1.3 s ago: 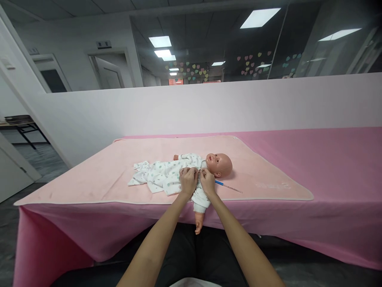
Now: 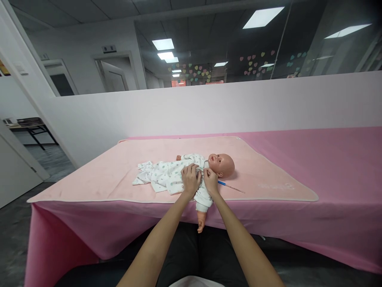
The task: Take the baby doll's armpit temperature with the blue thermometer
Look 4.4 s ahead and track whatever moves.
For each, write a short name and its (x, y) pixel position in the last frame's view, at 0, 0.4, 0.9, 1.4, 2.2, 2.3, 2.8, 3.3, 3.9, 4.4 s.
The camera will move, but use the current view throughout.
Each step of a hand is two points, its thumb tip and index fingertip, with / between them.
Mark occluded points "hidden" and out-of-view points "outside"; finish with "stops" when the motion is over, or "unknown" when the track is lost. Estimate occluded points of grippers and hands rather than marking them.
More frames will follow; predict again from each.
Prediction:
left hand: (200, 172)/(199, 167) (199, 173)/(199, 171) (184, 173)/(186, 168) (191, 173)/(192, 170) (188, 171)/(189, 171) (188, 171)/(189, 171) (189, 172)/(190, 173) (190, 172)/(190, 173) (185, 174)/(186, 171) (181, 174)/(181, 172)
right hand: (206, 169)/(202, 173) (206, 170)/(202, 173) (208, 170)/(204, 172) (194, 173)/(192, 169) stops

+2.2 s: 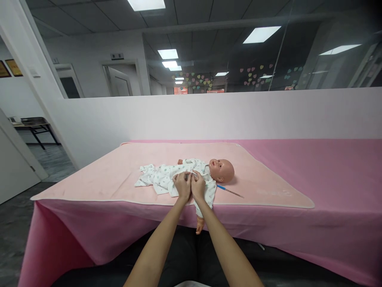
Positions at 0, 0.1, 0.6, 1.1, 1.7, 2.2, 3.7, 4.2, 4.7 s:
left hand: (190, 174)/(191, 175) (190, 174)/(191, 174) (191, 175)/(191, 176) (192, 176)/(192, 176) (187, 177)/(188, 174) (183, 177)/(183, 175) (182, 178)/(182, 177) stops
right hand: (194, 175)/(192, 172) (195, 175)/(193, 173) (195, 174)/(193, 175) (195, 174)/(193, 175) (197, 175)/(194, 173) (196, 174)/(195, 172) (185, 178)/(183, 179) stops

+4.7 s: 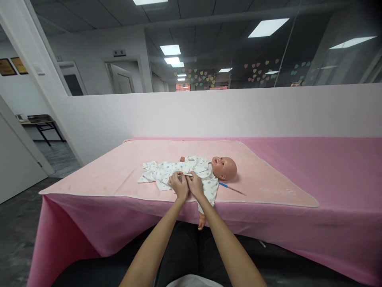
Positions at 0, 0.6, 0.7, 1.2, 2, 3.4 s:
blue-capped glass thermometer: (232, 189) (232, 189) (232, 189) (232, 189) (228, 175) hidden
left hand: (182, 176)/(183, 174) (182, 177)/(183, 174) (182, 177)/(183, 174) (188, 165)/(190, 163) (190, 148)/(189, 149) (180, 172)/(182, 173)
right hand: (188, 176)/(187, 176) (189, 176)/(186, 171) (191, 175)/(189, 170) (243, 192)/(241, 188) (239, 176)/(236, 176) (210, 164)/(208, 168)

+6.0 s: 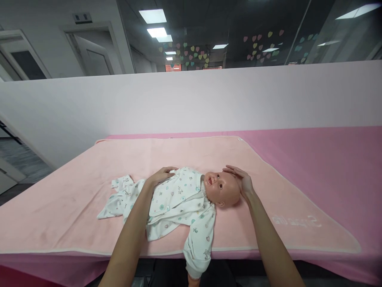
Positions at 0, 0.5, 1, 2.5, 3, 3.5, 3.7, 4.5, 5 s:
blue-capped glass thermometer: hidden hidden hidden hidden hidden (200, 180) (189, 184) (238, 226) (243, 235)
white patterned baby onesie: (167, 203) (167, 203) (167, 203) (167, 203) (166, 205) (162, 213) (155, 221) stops
left hand: (176, 175)/(179, 171) (176, 174)/(176, 167) (169, 177)/(176, 172) (195, 188)/(193, 191) (177, 173)/(177, 181) (184, 190)/(185, 195) (193, 206)/(190, 205) (194, 212)/(194, 202) (190, 208)/(192, 202)
right hand: (232, 170)/(226, 168) (231, 169)/(224, 170) (228, 172)/(221, 173) (228, 171)/(223, 172) (188, 181)/(184, 179) (204, 178)/(209, 187) (208, 187)/(210, 195) (255, 239)/(249, 237) (210, 214)/(203, 203)

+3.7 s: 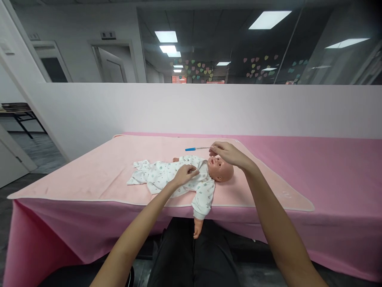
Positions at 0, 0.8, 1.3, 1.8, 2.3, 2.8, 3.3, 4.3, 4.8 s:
blue-capped glass thermometer: (199, 148) (229, 187) (232, 193) stops
left hand: (199, 171)/(196, 173) (199, 177)/(199, 172) (196, 175)/(197, 172) (196, 173)/(197, 173) (204, 170)/(204, 168) stops
right hand: (211, 147)/(211, 155) (239, 191)/(236, 194) (210, 179)/(205, 173) (204, 173)/(201, 171) stops

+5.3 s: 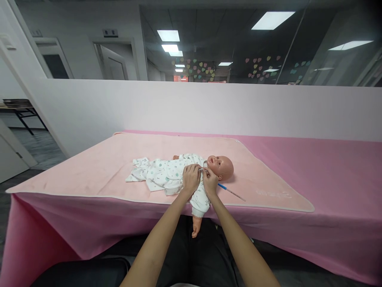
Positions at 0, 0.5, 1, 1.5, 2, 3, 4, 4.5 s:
left hand: (200, 171)/(202, 169) (200, 171)/(201, 171) (200, 171)/(202, 166) (200, 174)/(203, 168) (192, 177)/(194, 171) (192, 175)/(193, 171) stops
right hand: (204, 170)/(201, 168) (205, 171)/(202, 168) (205, 171)/(202, 167) (206, 173)/(201, 168) (198, 175)/(193, 169) (198, 171)/(195, 171) stops

